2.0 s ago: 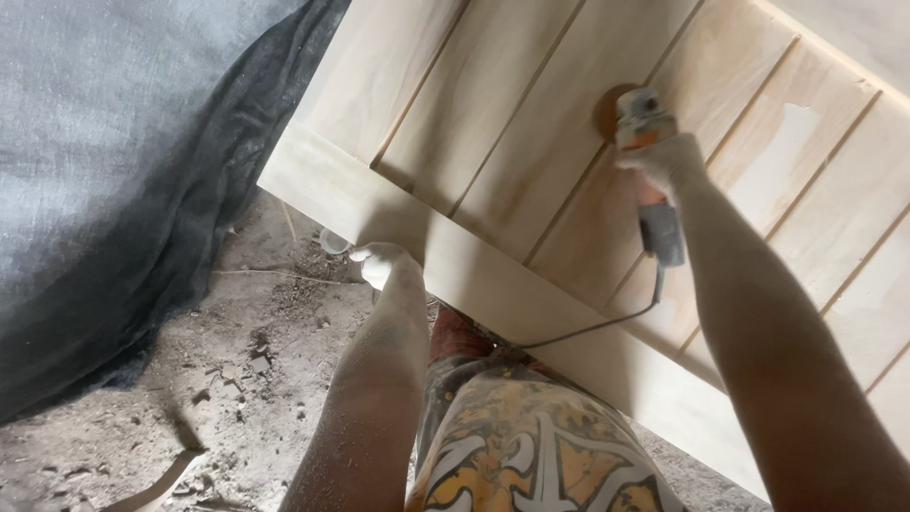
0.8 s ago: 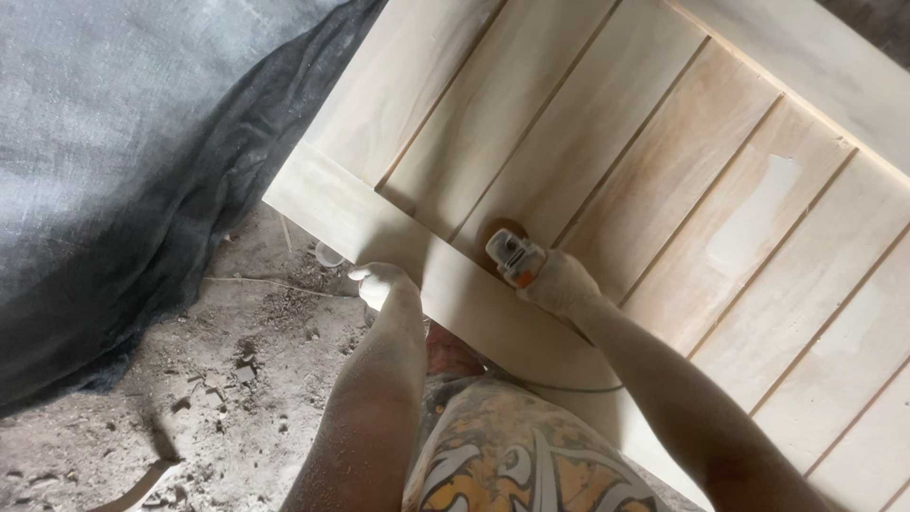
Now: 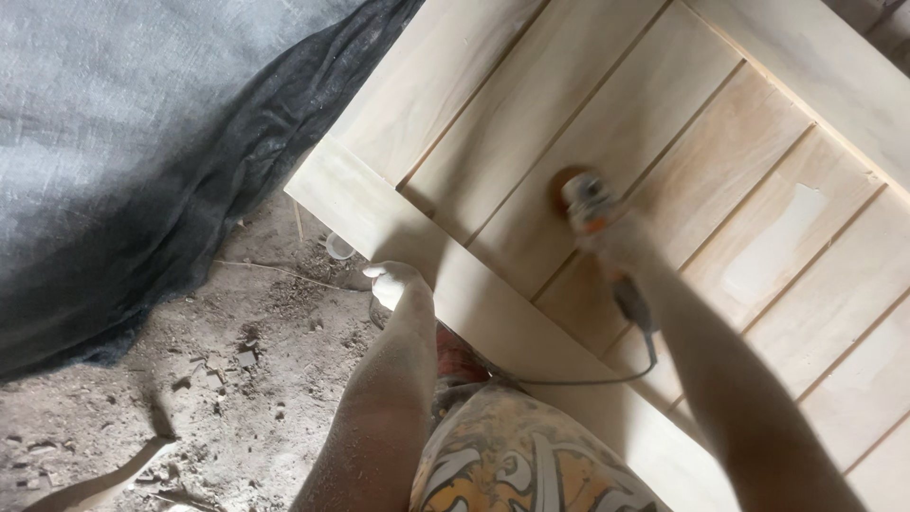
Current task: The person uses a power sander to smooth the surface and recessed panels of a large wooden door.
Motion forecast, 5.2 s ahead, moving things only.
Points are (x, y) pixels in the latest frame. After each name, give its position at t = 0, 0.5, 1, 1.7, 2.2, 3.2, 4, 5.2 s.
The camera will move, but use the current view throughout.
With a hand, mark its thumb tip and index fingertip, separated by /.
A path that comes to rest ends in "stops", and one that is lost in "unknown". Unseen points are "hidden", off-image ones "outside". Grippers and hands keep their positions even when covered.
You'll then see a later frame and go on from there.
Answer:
orange and grey corded disc sander: (599, 236) (590, 247) (541, 300) (541, 237) (550, 251) (546, 244) (539, 293) (653, 126)
left hand: (368, 265)/(392, 272) (373, 262)/(390, 271) (364, 265)/(401, 268) (365, 265)/(398, 263) (368, 262)/(402, 263) (362, 266)/(400, 265) (366, 263)/(403, 262) (433, 382)/(437, 379)
right hand: (574, 241)/(589, 211) (565, 261)/(584, 249) (515, 308)/(536, 296) (510, 251)/(531, 235) (533, 267)/(548, 247) (521, 252)/(539, 243) (517, 306)/(538, 294) (625, 126)/(635, 122)

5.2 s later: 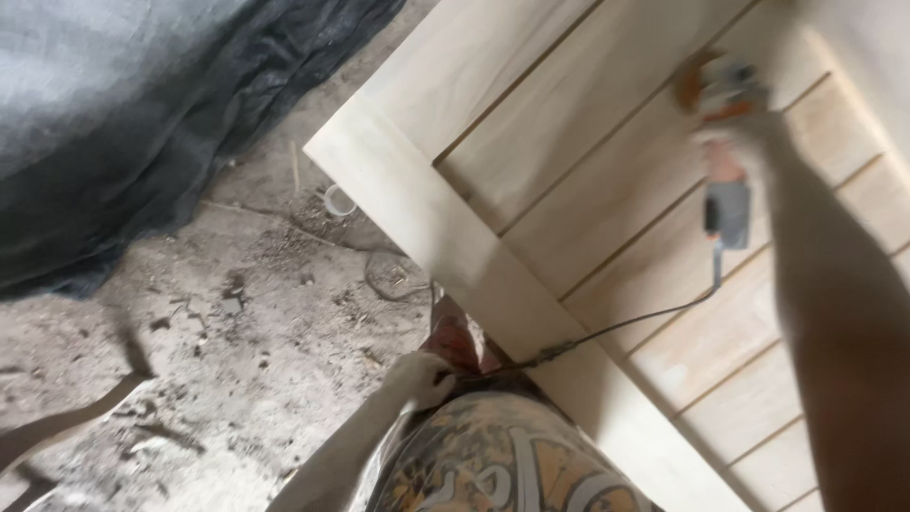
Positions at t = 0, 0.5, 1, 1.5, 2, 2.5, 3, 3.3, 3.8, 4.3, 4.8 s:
orange and grey corded disc sander: (725, 135) (615, 277) (736, 203) (601, 257) (596, 322) (648, 335) (704, 271) (768, 232) (834, 190) (807, 293) (662, 395)
left hand: (450, 375)/(452, 370) (459, 388)/(460, 389) (478, 418)/(481, 415) (466, 467)/(465, 460) (437, 453)/(437, 449) (526, 448)/(525, 443) (528, 378)/(524, 377) (550, 367)/(545, 365) (572, 359)/(569, 355) (565, 412)/(564, 400) (471, 467)/(462, 452)
right hand: (695, 131)/(705, 126) (587, 286)/(601, 268) (693, 209)/(710, 195) (580, 275)/(596, 251) (578, 337)/(595, 311) (641, 362)/(650, 342) (688, 285)/(701, 262) (742, 226)/(760, 209) (812, 171)/(825, 160) (824, 299)/(832, 292) (653, 393)/(654, 375)

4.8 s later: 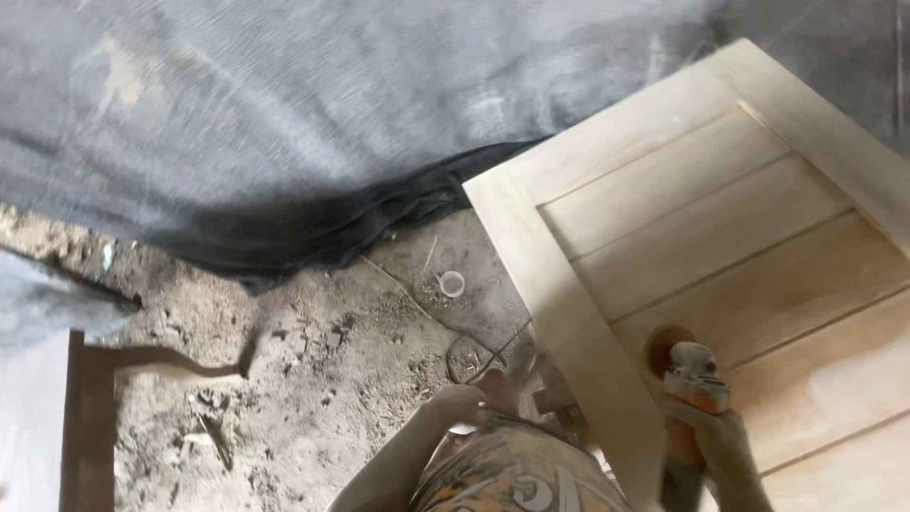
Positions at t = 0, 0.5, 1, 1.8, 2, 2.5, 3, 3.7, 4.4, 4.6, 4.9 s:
orange and grey corded disc sander: (690, 407) (505, 395) (365, 444) (368, 442) (356, 460) (343, 463) (413, 430) (700, 459) (796, 464) (736, 454) (723, 446)
left hand: (496, 418)/(491, 414) (476, 484)/(475, 438) outside/(378, 482) outside/(364, 494) outside/(360, 497) outside/(351, 493) outside/(401, 481) outside/(604, 498) (372, 446)/(356, 475) (380, 366)/(377, 373) (462, 287)/(461, 290)
right hand: (679, 398)/(683, 390) (506, 394)/(512, 380) outside outside outside outside outside (718, 461)/(707, 421) (768, 463)/(779, 460) (714, 461)/(732, 449) (704, 447)/(718, 437)

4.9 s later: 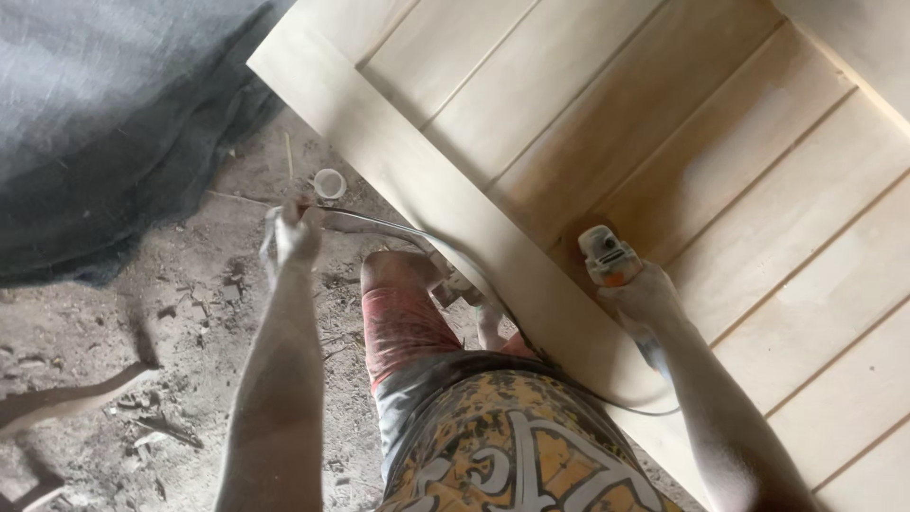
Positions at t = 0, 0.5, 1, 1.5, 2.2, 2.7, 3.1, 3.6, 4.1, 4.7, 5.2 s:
orange and grey corded disc sander: (620, 284) (611, 279) (632, 260) (603, 275) (611, 265) (593, 261) (600, 257) (639, 248) (717, 186) (696, 202) (708, 184)
left hand: (311, 206)/(313, 208) (370, 164)/(382, 189) (367, 166)/(396, 183) (373, 164)/(384, 186) (368, 162)/(390, 184) (367, 162)/(397, 180) (367, 156)/(402, 178) (389, 173)/(370, 194) (374, 168)/(388, 191) (396, 196)/(368, 184) (374, 169)/(377, 196)
right hand: (603, 294)/(614, 275) (591, 289)/(605, 276) (605, 263)/(628, 255) (579, 269)/(605, 267) (585, 266)/(605, 260) (575, 270)/(593, 258) (574, 269)/(594, 260) (620, 256)/(636, 247) (694, 177)/(714, 175) (676, 201)/(689, 189) (682, 192)/(694, 173)

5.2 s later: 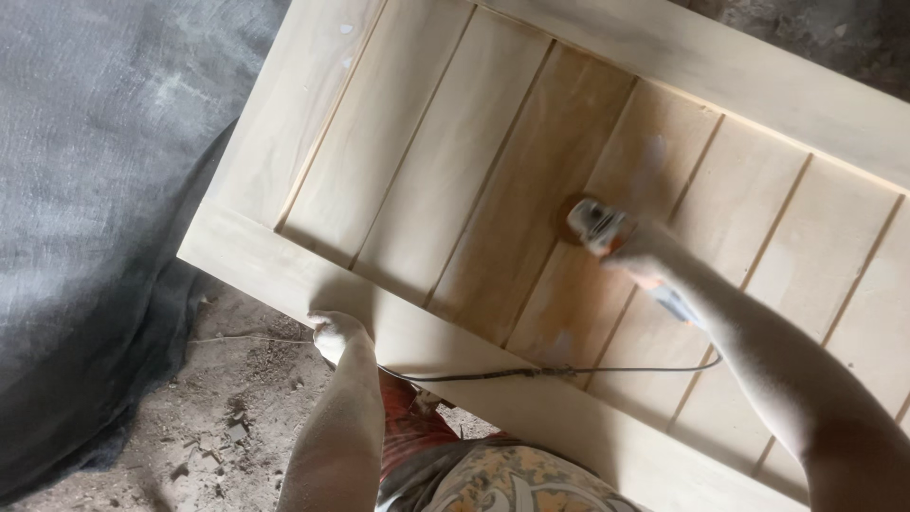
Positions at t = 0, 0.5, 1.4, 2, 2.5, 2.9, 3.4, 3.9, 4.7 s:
orange and grey corded disc sander: (623, 250) (682, 144) (616, 104) (666, 188) (588, 308) (640, 216) (665, 141) (679, 144) (650, 289)
left hand: (321, 310)/(333, 330) (308, 308)/(345, 317) (307, 307)/(336, 317) (313, 315)/(346, 325) stops
right hand: (601, 265)/(608, 242) (654, 146)/(667, 140) (566, 105)/(583, 86) (625, 182)/(640, 169) (566, 317)/(587, 296) (613, 223)/(625, 208) (639, 138)/(659, 131) (650, 141)/(665, 136) (614, 305)/(620, 287)

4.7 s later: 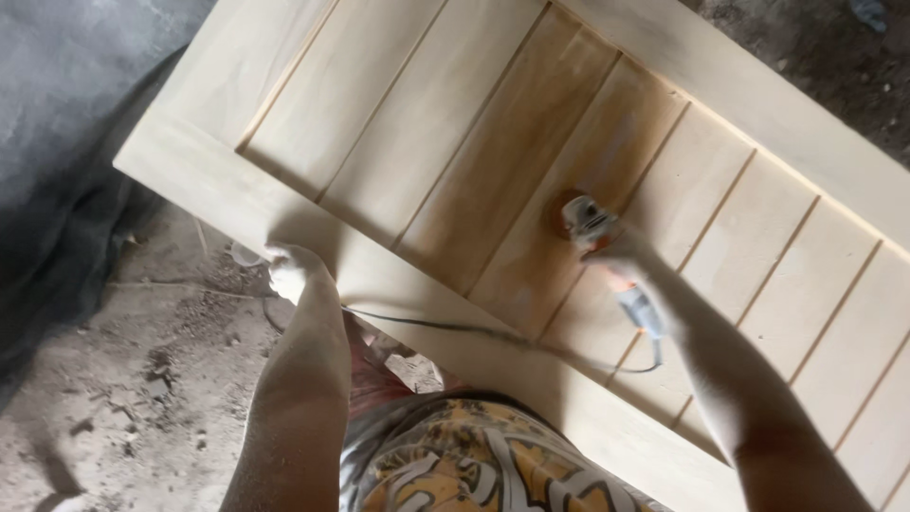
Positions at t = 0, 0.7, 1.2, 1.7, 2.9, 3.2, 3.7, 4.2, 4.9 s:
orange and grey corded disc sander: (607, 255) (632, 222) (573, 333) (544, 329) (555, 350) (521, 322) (516, 320) (585, 347) (572, 354)
left hand: (266, 242)/(302, 258) (337, 492)/(334, 480) (335, 331)/(312, 328) (305, 330)/(295, 286) (285, 296)/(282, 268) (279, 285)/(288, 264) (283, 297)/(284, 270) (292, 254)/(297, 272) (308, 266)/(279, 282)
right hand: (573, 267)/(580, 252) (605, 222)/(618, 221) (551, 353)/(562, 335) (525, 347)/(540, 324) (538, 365)/(556, 344) (509, 334)/(532, 311) (504, 330)/(523, 311) (568, 361)/(578, 346) (561, 376)/(571, 360)

